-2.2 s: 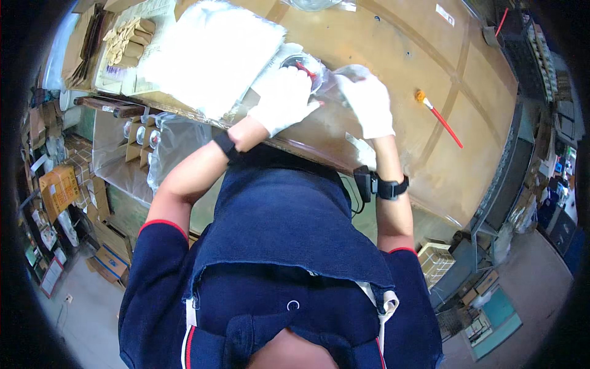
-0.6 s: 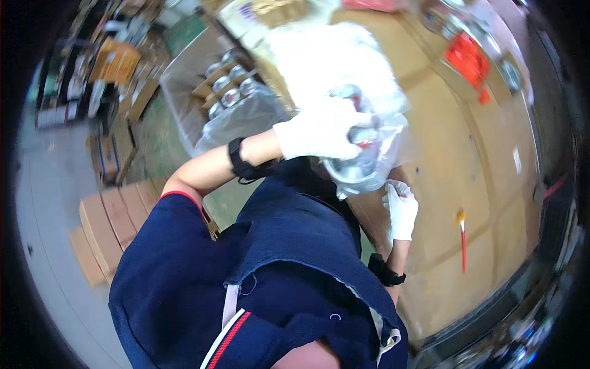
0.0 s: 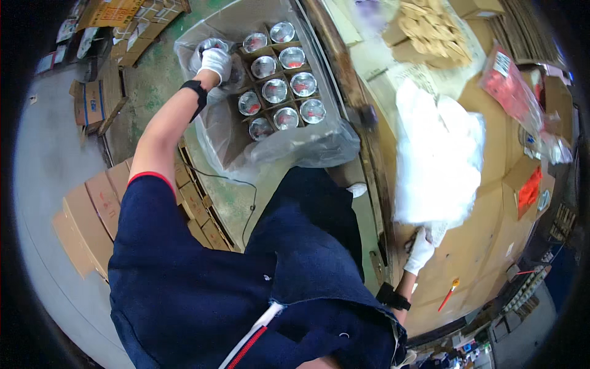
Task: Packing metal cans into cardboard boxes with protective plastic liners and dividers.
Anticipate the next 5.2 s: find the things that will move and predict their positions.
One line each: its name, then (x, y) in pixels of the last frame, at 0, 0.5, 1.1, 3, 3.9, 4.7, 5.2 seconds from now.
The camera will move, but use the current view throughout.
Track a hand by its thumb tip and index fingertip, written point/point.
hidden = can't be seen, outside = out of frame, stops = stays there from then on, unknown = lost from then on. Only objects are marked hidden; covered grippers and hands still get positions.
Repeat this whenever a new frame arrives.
metal can in clear bag: (212, 51) (228, 59) stops
bunch of brown paper rolls: hidden hidden hidden (279, 121) (285, 89) hidden hidden
bunch of brown paper rolls: hidden hidden hidden (295, 116) (312, 82) hidden hidden
left hand: (225, 65)/(221, 64) (236, 73)/(234, 68) (362, 55)/(374, 39) (288, 122)/(285, 124) (292, 92)/(285, 96) (297, 3)/outside (400, 35)/(404, 6)
right hand: (421, 229)/(416, 237) (432, 231)/(421, 240) (449, 192)/(443, 191) (292, 137)/(295, 131) (302, 86)/(318, 87) (278, 116)/(273, 104) (402, 42)/(426, 34)

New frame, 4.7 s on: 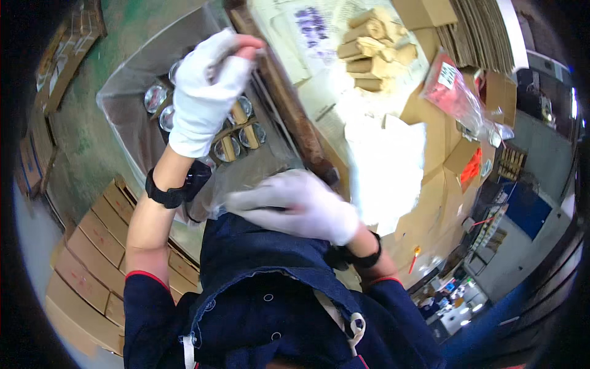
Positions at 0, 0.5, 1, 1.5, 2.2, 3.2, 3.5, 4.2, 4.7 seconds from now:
bunch of brown paper rolls: hidden (355, 40) (353, 41) (196, 50) (196, 91) (189, 64) hidden hidden hidden
bunch of brown paper rolls: hidden (373, 73) (387, 93) (301, 203) (234, 90) (215, 48) hidden hidden hidden
bunch of brown paper rolls: hidden hidden hidden (387, 66) (387, 66) (387, 66) (387, 66) (387, 66) (351, 60)
left hand: (250, 55)/(256, 48) (350, 62)/(354, 26) (349, 62)/(350, 23) (207, 43)/(215, 33) (202, 93)/(194, 94) (186, 67)/(182, 61) (159, 47)/(158, 36) (353, 80)/(371, 44) (357, 79)/(359, 55)
right hand: (256, 203)/(244, 187) (352, 70)/(377, 58) (376, 89)/(381, 81) (307, 212)/(276, 197) (226, 95)/(233, 94) (213, 53)/(222, 45) (184, 104)/(188, 85) (411, 67)/(423, 62) (386, 54)/(403, 39)

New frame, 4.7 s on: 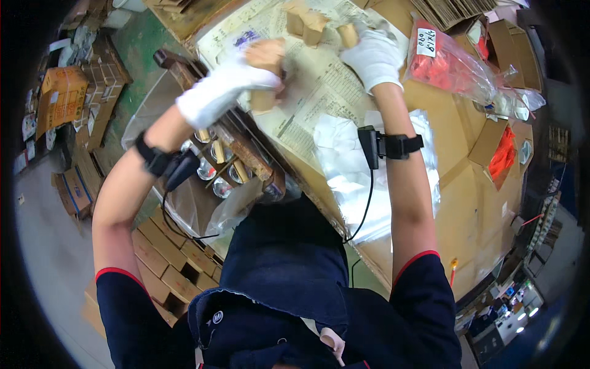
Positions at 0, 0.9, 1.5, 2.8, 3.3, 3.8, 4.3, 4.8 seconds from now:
clear plastic box liner: (221, 208) (221, 208) (221, 208) (221, 208) (221, 208) (221, 208) (224, 211) (204, 218)
bunch of brown paper rolls: (265, 69) (232, 181) (208, 161) hidden hidden hidden hidden hidden
bunch of brown paper rolls: (350, 35) (260, 200) (212, 173) (168, 136) (187, 143) hidden hidden hidden
left hand: (274, 86)/(288, 57) (233, 182)/(230, 180) (214, 164)/(207, 163) (183, 194)/(180, 183) (181, 193)/(176, 182) (172, 191)/(161, 183) (190, 215)/(199, 210) (154, 176)/(160, 173)
right hand: (344, 42)/(358, 19) (272, 197)/(258, 167) (227, 189)/(214, 177) (174, 130)/(179, 126) (190, 148)/(203, 142) (207, 165)/(218, 158) (262, 200)/(265, 192) (236, 235)/(243, 229)

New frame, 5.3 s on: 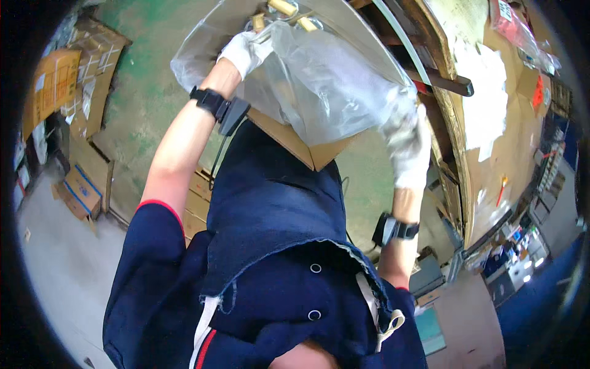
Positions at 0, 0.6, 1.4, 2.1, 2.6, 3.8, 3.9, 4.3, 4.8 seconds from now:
clear plastic box liner: (309, 83) (300, 68) (313, 64) (321, 60) (314, 54) (290, 43) (302, 53) (299, 54) (297, 60)
left hand: (259, 26)/(271, 24) (181, 66)/(198, 69) outside (348, 81)/(358, 70) (329, 72)/(326, 64) outside (267, 36)/(274, 31) (280, 67)/(283, 61) (258, 105)/(271, 83)
right hand: (416, 118)/(406, 109) (340, 89)/(339, 97) (344, 65)/(354, 58) (433, 118)/(424, 114) (361, 127)/(355, 123) (295, 53)/(297, 50) (287, 83)/(292, 83) (310, 84)/(322, 80) (271, 117)/(276, 117)

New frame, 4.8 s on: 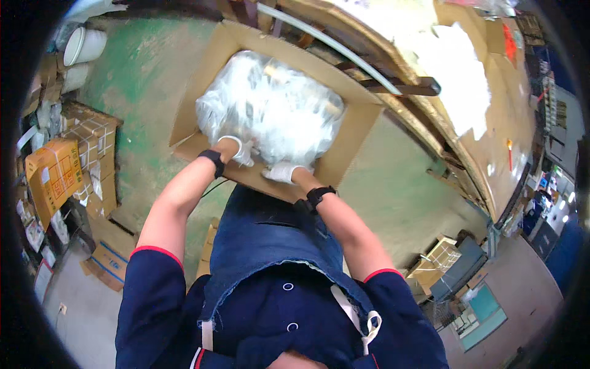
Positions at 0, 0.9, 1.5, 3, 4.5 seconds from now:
clear plastic box liner: (272, 109) (309, 129) stops
flat cardboard sheet: hidden hidden hidden (528, 222) (277, 107)
left hand: (251, 166)/(256, 140) (482, 157)/(479, 141) unknown
right hand: (266, 172)/(272, 169) (449, 178)/(441, 168) (463, 163)/(457, 157) (530, 177)/(521, 160) (310, 133)/(313, 121)

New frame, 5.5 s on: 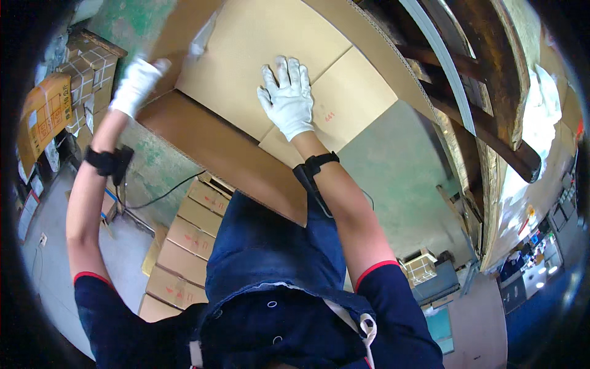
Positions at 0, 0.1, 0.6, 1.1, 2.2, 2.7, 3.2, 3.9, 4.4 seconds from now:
large cardboard box: (281, 101) (301, 104) (299, 102) (306, 81) (313, 82) (305, 84) stops
red tape dispenser: hidden hidden hidden hidden (453, 140) (339, 130) (346, 127) (254, 43) (375, 178)
left hand: (185, 39)/(174, 12) (220, 67)/(216, 29) (208, 87)/(210, 53) (299, 60)/(281, 35) (315, 50)/(301, 19) (309, 48)/(295, 21) (318, 92)/(319, 95) (250, 10)/(245, 4) (355, 158)/(370, 153)
right hand: (280, 88)/(287, 67) (286, 86)/(296, 66) (269, 91)/(268, 70) (365, 68)/(366, 58) (451, 137)/(455, 132) (342, 142)/(349, 143) (344, 143)/(348, 142) (248, 50)/(276, 62) (371, 178)/(384, 183)

